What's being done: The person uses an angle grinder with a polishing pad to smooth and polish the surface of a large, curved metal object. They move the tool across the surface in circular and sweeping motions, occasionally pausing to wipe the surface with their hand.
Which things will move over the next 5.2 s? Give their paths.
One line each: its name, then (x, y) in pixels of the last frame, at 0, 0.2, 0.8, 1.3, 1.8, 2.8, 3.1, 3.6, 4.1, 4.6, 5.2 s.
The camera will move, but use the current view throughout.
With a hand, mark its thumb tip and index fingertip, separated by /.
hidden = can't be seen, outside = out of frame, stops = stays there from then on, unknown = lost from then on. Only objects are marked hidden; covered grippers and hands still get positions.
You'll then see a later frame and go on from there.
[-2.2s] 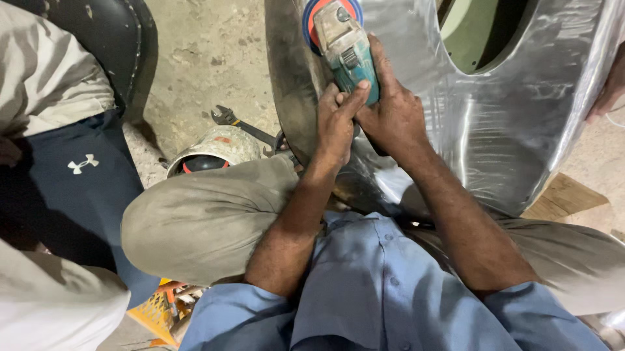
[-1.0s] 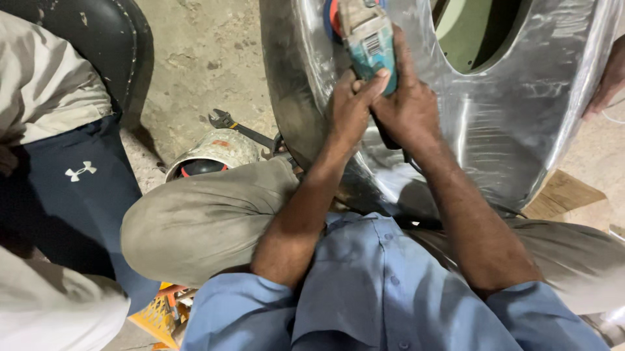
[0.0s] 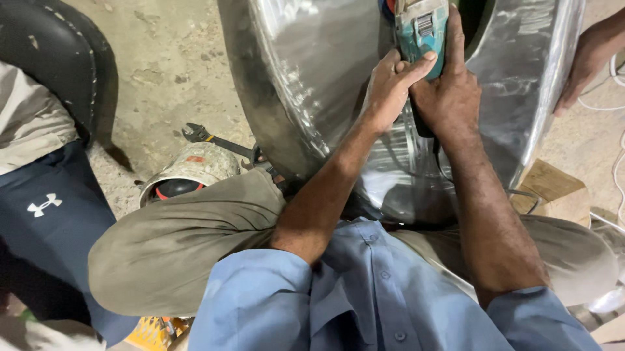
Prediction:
teal angle grinder with polishing pad: (425, 34) (413, 38) (328, 40) (422, 13) (412, 14) (427, 2) outside (353, 2) outside outside outside
left hand: (430, 57)/(418, 67) (418, 63)/(414, 65) (341, 64)/(343, 61) (432, 37)/(418, 49) (423, 39)/(415, 44) (439, 28)/(428, 34) (435, 20)/(421, 30) (366, 31)/(366, 32) (435, 13)/(417, 31) (371, 28)/(365, 31) (428, 1)/(418, 2)
right hand: (401, 70)/(461, 13) (396, 75)/(447, 19) (328, 80)/(359, 13) (411, 53)/outside (403, 58)/outside (415, 48)/outside (412, 41)/outside (353, 52)/outside (408, 31)/outside (359, 46)/outside (401, 26)/outside

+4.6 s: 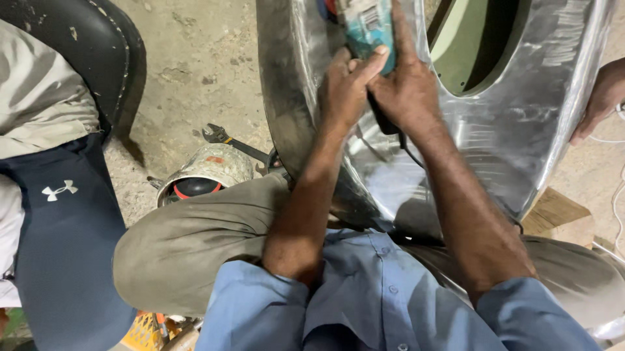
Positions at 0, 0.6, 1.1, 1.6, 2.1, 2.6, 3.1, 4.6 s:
teal angle grinder with polishing pad: (370, 27) (418, 18) (415, 15) (350, 25) (438, 13) (361, 13) outside outside
left hand: (380, 53)/(374, 56) (430, 33)/(422, 35) (426, 31)/(419, 32) (364, 45)/(357, 56) (451, 26)/(424, 46) (374, 33)/(368, 40) outside/(450, 9) outside/(459, 6)
right hand: (369, 68)/(405, 2) (406, 54)/outside (408, 51)/outside (351, 71)/(382, 1) (426, 44)/outside (352, 52)/outside (442, 18)/outside (458, 8)/outside

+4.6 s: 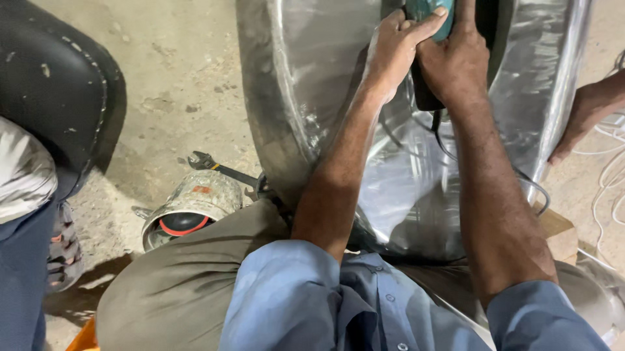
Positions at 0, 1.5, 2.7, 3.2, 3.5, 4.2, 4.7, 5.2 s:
teal angle grinder with polishing pad: (428, 10) (358, 10) (567, 225) (563, 223) (572, 218) (567, 197) (556, 209) (551, 229)
large curved metal shell with oval opening: (415, 117) (415, 117) (420, 131) (397, 126) (394, 119) (402, 115) (443, 114) (463, 133)
left hand: (442, 11)/(423, 32) (368, 26)/(366, 31) (334, 150)/(315, 156) (330, 165)/(346, 175) (319, 158)/(336, 168) (330, 142)/(325, 137) (339, 8)/outside (409, 129)/(411, 76)
right hand: (422, 34)/outside (358, 49)/outside (554, 238)/(550, 220) (555, 228)/(557, 205) (565, 223)/(561, 204) (556, 204)/(546, 196) (532, 234)/(540, 213) (526, 255)/(533, 225)

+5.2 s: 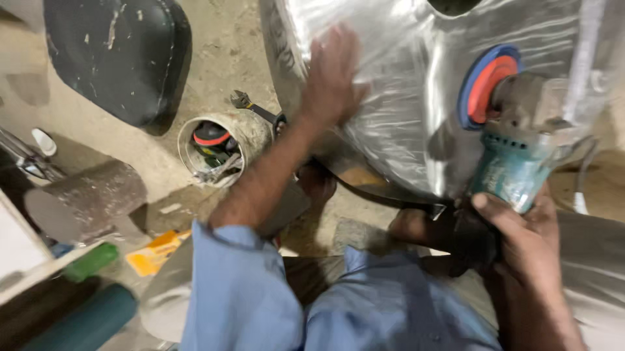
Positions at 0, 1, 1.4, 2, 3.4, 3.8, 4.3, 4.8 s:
teal angle grinder with polishing pad: (513, 161) (496, 124) (484, 114) (478, 103) (405, 35) (402, 37) (401, 38) (357, 65)
large curved metal shell with oval opening: (425, 73) (399, 53) (397, 50) (375, 53) (327, 101) stops
left hand: (373, 85)/(354, 29) (328, 156)/(352, 148) (378, 153)/(398, 144) (332, 153)/(346, 131) (420, 43)/(434, 70) (419, 36)/(415, 67) (415, 40)/(410, 72) (369, 67)/(371, 96)
right hand: (478, 195)/(497, 161) (472, 151)/(477, 140) (466, 147)/(481, 118) (460, 138)/(471, 117) (404, 56)/(421, 15) (409, 57)/(419, 15) (411, 56)/(418, 22) (372, 82)/(369, 38)

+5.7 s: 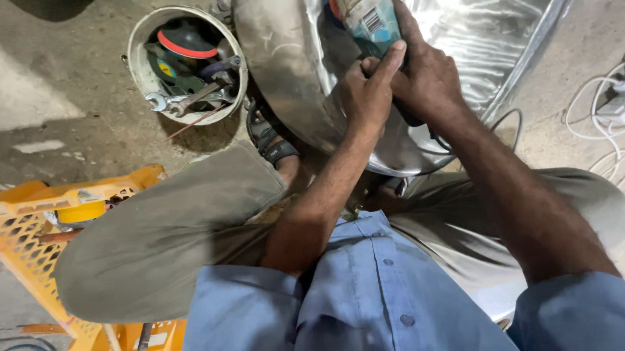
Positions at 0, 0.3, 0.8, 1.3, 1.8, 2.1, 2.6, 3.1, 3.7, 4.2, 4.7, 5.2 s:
teal angle grinder with polishing pad: (374, 24) (423, 14) outside (428, 14) (378, 24) (354, 28) (402, 22) (460, 7) (441, 13) (388, 33) (359, 48) (400, 35)
left hand: (397, 46)/(384, 75) (443, 30)/(423, 63) (495, 10)/(467, 43) (448, 32)/(428, 65) (404, 45)/(390, 77) (379, 50)/(369, 79) (428, 42)/(412, 71) (482, 24)/(460, 59) (463, 36)/(443, 67) (414, 52)/(400, 80) (388, 63)/(377, 91) (427, 56)/(411, 85)
right hand: (369, 68)/(402, 0) (420, 47)/outside (468, 27)/outside (425, 51)/outside (380, 67)/outside (353, 69)/outside (404, 61)/outside (457, 43)/outside (444, 53)/outside (387, 72)/(417, 9) (364, 83)/(384, 22) (399, 72)/(426, 9)

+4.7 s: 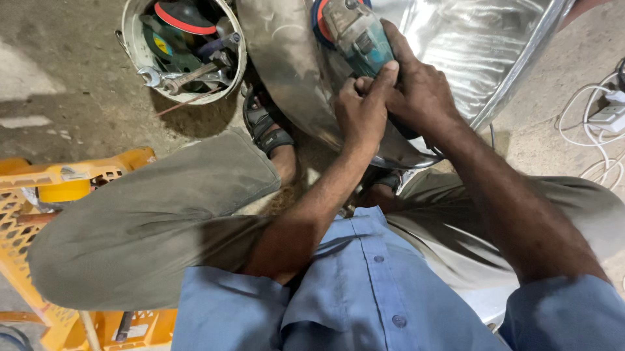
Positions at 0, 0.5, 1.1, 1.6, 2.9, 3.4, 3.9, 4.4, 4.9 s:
teal angle grinder with polishing pad: (366, 47) (408, 38) (467, 14) (448, 22) (423, 41) (481, 12) (482, 10) (441, 29) (383, 60)
left hand: (394, 65)/(381, 93) (433, 61)/(414, 90) (491, 30)/(464, 70) (469, 44)/(449, 81) (451, 60)/(431, 88) (504, 22)/(472, 60) (499, 27)/(471, 55) (462, 53)/(443, 88) (412, 80)/(395, 102)
right hand: (368, 84)/(393, 23) (404, 75)/(436, 14) (477, 48)/outside (459, 69)/(480, 1) (427, 77)/(452, 18) (489, 42)/outside (478, 41)/outside (449, 70)/(471, 6) (392, 98)/(410, 37)

